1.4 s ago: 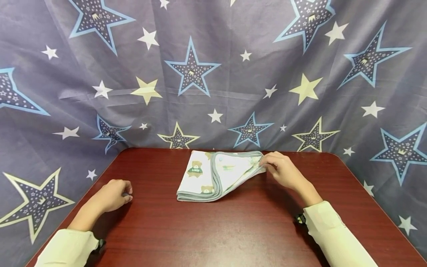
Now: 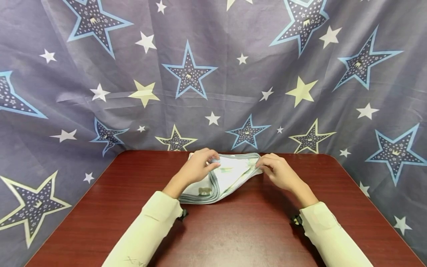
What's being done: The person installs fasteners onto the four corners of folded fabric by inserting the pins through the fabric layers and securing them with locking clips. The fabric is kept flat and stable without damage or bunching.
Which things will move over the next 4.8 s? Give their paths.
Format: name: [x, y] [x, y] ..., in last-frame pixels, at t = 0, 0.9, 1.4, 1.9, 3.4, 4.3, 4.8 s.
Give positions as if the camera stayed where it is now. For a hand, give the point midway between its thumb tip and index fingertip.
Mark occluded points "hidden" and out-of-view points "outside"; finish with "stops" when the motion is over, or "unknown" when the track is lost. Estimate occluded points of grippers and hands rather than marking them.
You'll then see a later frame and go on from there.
folded white bear-print cloth: [220, 178] [211, 175] [211, 176] [212, 177] [212, 175] [221, 176] [222, 176]
small round blue fastener: [215, 161] [241, 161] [245, 161] hidden hidden hidden [267, 194]
left hand: [214, 162] [239, 160] [241, 158] [244, 159] [241, 178] [237, 200] [237, 207]
right hand: [253, 167] [251, 169] [249, 171] [248, 171] [251, 169] [265, 191] [267, 200]

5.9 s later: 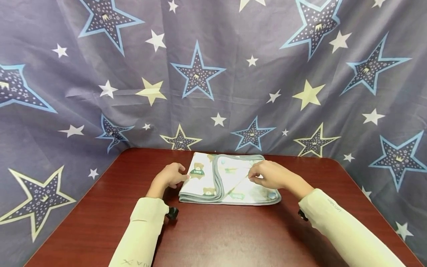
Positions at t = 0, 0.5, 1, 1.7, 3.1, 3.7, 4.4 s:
right hand: [246, 179] [223, 162] [210, 162] [209, 166] [230, 161] [251, 178] [257, 193]

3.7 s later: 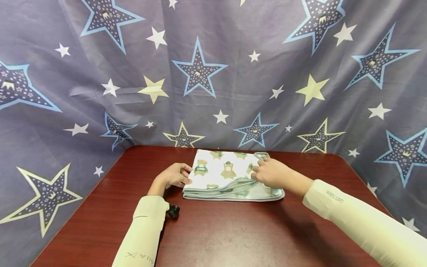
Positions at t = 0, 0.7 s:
right hand: [254, 175] [260, 190]

